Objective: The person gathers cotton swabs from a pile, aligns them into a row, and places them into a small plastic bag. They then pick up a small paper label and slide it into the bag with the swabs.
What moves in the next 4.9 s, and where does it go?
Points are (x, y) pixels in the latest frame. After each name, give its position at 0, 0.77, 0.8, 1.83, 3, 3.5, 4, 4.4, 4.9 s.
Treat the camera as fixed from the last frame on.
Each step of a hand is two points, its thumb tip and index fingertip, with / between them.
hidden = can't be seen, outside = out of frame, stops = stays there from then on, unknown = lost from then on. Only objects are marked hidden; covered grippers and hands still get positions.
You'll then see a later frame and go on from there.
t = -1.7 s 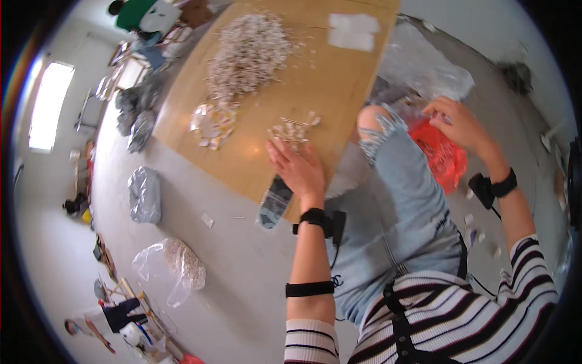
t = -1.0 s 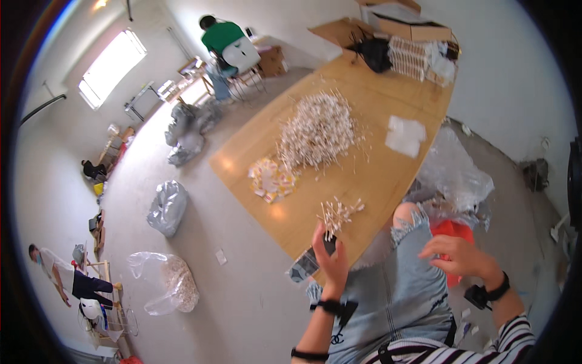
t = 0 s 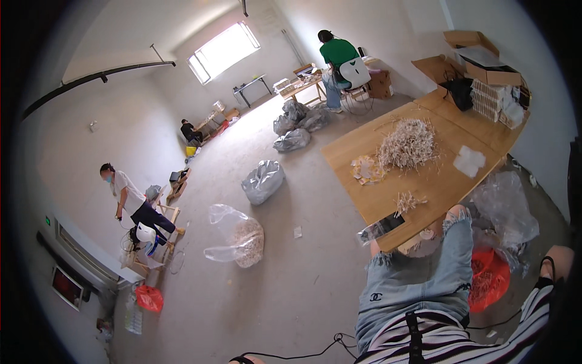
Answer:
small bunch of cotton swabs: (409, 201) (409, 201) (409, 201) (407, 203) (411, 211) (411, 209) (409, 210) (409, 210) (409, 215)
left hand: outside (370, 255)/(367, 245) (375, 255)/(371, 242) (408, 222)/(399, 203) (415, 222)/(401, 205) (412, 222)/(402, 205) (407, 221)/(398, 206) (409, 221)/(401, 206) (411, 223)/(395, 203)
right hand: (540, 296)/(519, 300) (460, 216)/(454, 209) (446, 216)/(441, 210) (412, 211)/(410, 207) (405, 205)/(405, 204) (429, 183)/(429, 181) (434, 215)/(427, 212) (439, 210)/(438, 203) (422, 220)/(412, 196)

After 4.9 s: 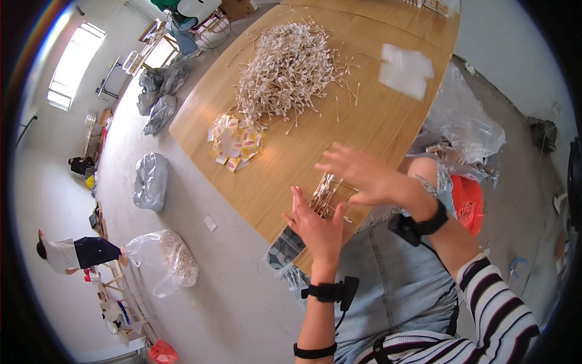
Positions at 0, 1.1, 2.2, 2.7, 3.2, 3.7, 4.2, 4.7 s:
small bunch of cotton swabs: (325, 195) (313, 202) (309, 204) (313, 196) (324, 165) (317, 161) (327, 193) (324, 186)
left hand: (333, 204)/(294, 187) (322, 221)/(292, 194) (307, 216)/(302, 209) (304, 212)/(302, 209) (287, 210)/(287, 208) (311, 206)/(308, 198) (336, 209)/(315, 195) (334, 193)/(307, 178)
right hand: (350, 197)/(319, 168) (329, 215)/(313, 185) (319, 198)/(318, 194) (323, 188)/(322, 187) (337, 158)/(337, 157) (332, 156)/(332, 155) (332, 188)/(328, 175) (354, 158)/(351, 153)

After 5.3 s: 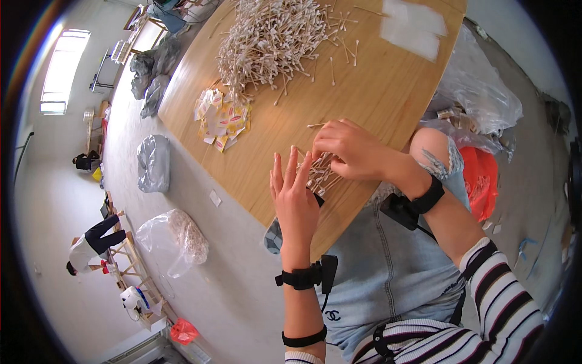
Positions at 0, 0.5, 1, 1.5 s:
left hand: (299, 191)/(311, 153) (303, 171)/(295, 168) (305, 186)/(301, 186) (288, 224)/(286, 224)
right hand: (331, 163)/(319, 155) (326, 165)/(314, 151) (318, 161)/(318, 156) (319, 175)/(313, 168)

